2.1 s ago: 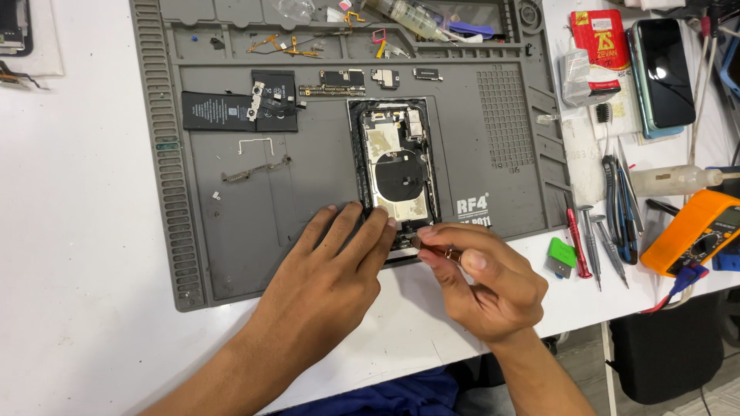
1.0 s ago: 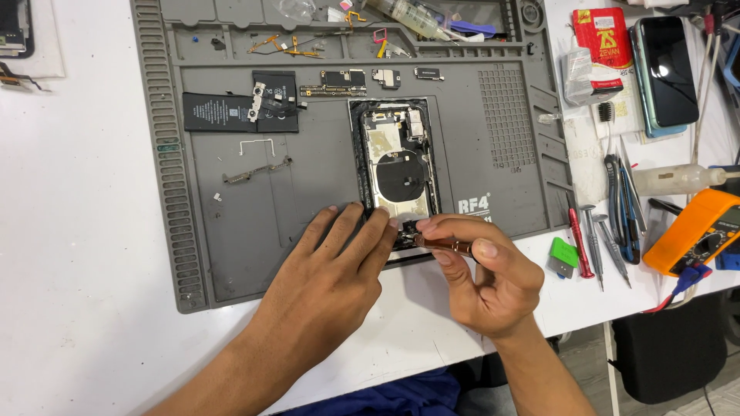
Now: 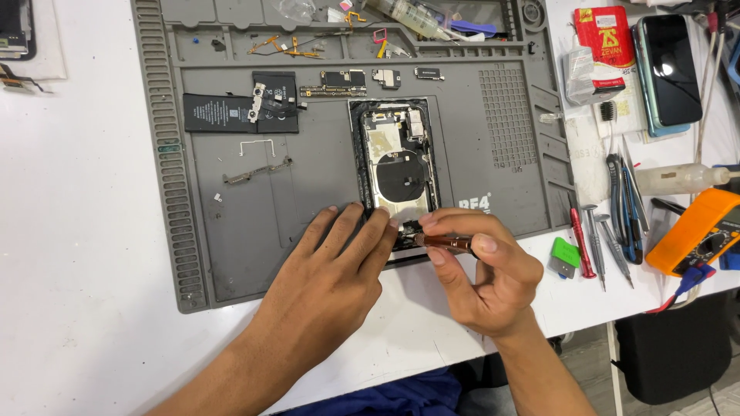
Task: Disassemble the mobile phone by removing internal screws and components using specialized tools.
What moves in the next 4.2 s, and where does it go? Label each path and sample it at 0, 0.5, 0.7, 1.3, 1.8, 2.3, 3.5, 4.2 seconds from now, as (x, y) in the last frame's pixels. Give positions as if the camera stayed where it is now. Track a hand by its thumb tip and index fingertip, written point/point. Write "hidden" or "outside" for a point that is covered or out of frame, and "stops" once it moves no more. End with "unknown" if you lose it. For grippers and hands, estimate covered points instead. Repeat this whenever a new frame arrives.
copper-colored screwdriver: (444, 242) (443, 242) (442, 243) (449, 244) (443, 247) (447, 241) (599, 148) (592, 147)
left hand: (366, 259)/(388, 224) (372, 259)/(401, 224) (316, 243)/(381, 241) (384, 246)/(388, 231) (391, 233)/(379, 245) (389, 233)/(382, 241) (497, 207)/(495, 170) (500, 210)/(501, 172)
right hand: (442, 249)/(484, 244) (438, 249)/(481, 244) (431, 247)/(477, 245) (444, 252)/(487, 242) (435, 259)/(481, 249) (449, 250)/(487, 236) (598, 149)/(653, 123) (588, 150)/(639, 123)

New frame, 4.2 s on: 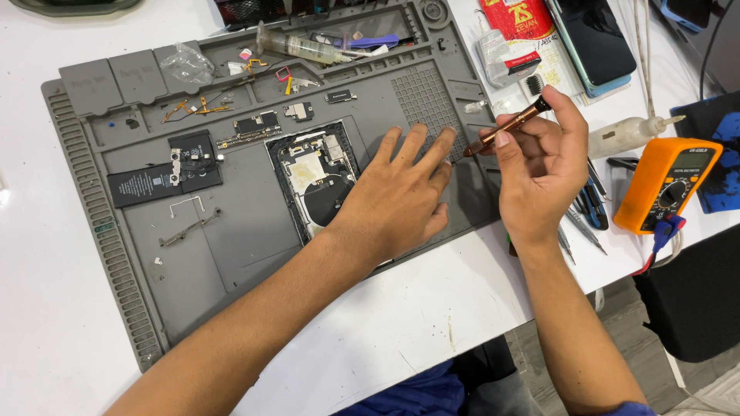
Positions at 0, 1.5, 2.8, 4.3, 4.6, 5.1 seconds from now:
opened phone chassis on black base: (323, 194) (323, 194) (320, 236) (327, 264) (319, 262) (327, 268)
copper-colored screwdriver: (506, 127) (486, 227) (500, 234) stops
left hand: (445, 204)/(440, 167) (267, 244)/(337, 185) (307, 247)/(365, 206) (347, 293)/(302, 224) (340, 284)/(291, 226) (258, 229)/(271, 181)
right hand: (504, 131)/(543, 94) (480, 228)/(492, 198) (313, 289)/(371, 223) (331, 177)/(304, 170) (311, 163)/(292, 144) (310, 368)/(397, 260)

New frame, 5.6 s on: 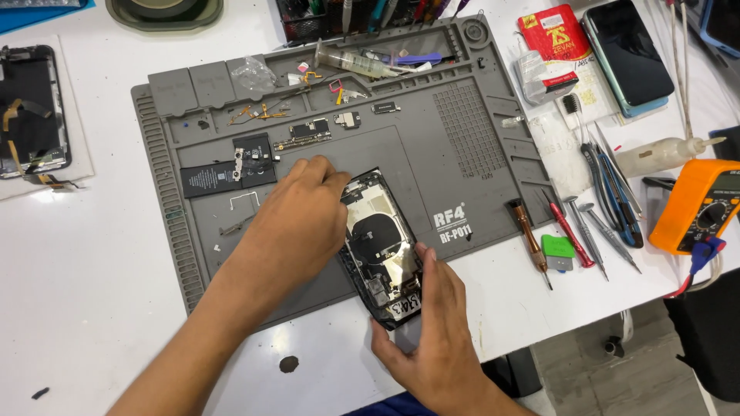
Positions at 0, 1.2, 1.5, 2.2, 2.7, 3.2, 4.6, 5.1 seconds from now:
opened phone chassis on black base: (383, 247) (377, 249) (377, 248) (369, 249) (373, 250) (371, 244) (361, 256) (367, 250)
small black phone bracket: hidden hidden hidden (417, 90) (407, 104) stops
left hand: (326, 206)/(344, 188) (335, 226)/(334, 179) (335, 225)/(334, 179) (331, 207)/(328, 185) (321, 207)/(324, 186) (320, 210)/(325, 181) (315, 222)/(320, 185) (318, 216)/(322, 180)
right hand: (373, 320)/(430, 256) (362, 183)/(372, 177) (364, 174)/(367, 176) (434, 94)/(428, 95) (414, 109)/(417, 105) (361, 328)/(429, 216) (623, 255)/(618, 247) (614, 246)/(627, 238)

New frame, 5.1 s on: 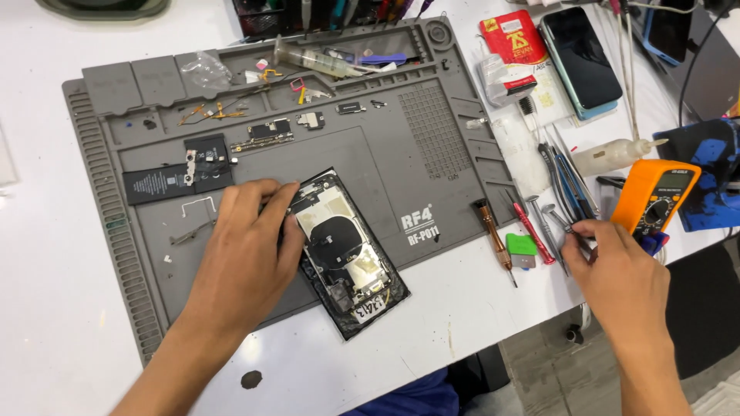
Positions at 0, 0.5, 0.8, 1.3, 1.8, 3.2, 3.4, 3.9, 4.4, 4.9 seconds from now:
opened phone chassis on black base: (341, 252) (345, 251) (356, 258) stops
silver precision screwdriver: (571, 232) (525, 274) (368, 225) (355, 228) (349, 227) stops
left hand: (290, 220)/(293, 182) (285, 224)/(295, 184) (299, 240)/(297, 224) (300, 220)/(306, 200) (301, 215)/(306, 208) (303, 214)/(307, 211) (303, 213)/(305, 214) (301, 214)/(310, 205) (300, 216)/(311, 202) (299, 215)/(311, 199)
right hand: (573, 240)/(584, 232) (504, 261)/(518, 257) (386, 240)/(391, 202) (378, 239)/(379, 223) (368, 239)/(371, 224) (369, 243)/(372, 225) (368, 243)/(371, 226) (366, 244)/(369, 227) stops

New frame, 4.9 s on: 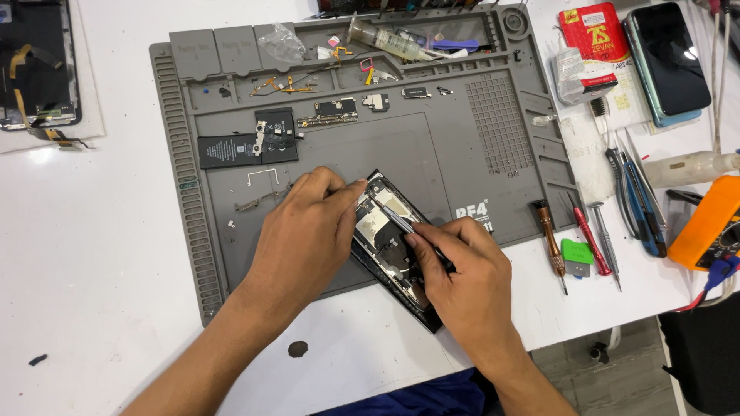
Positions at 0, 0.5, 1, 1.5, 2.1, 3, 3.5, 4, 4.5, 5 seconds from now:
opened phone chassis on black base: (399, 251) (399, 250) (399, 250) (395, 251) (393, 247) (392, 246) (393, 244) (391, 243) (386, 239) (385, 238)
right hand: (414, 238)/(415, 223) (413, 239)/(415, 222) (414, 236)/(414, 223) (408, 234)/(414, 228) (404, 240)/(404, 221) (413, 240)/(404, 218) (411, 240)/(399, 211) (405, 234)/(398, 208) (401, 235)/(396, 212) (398, 229)/(395, 203)

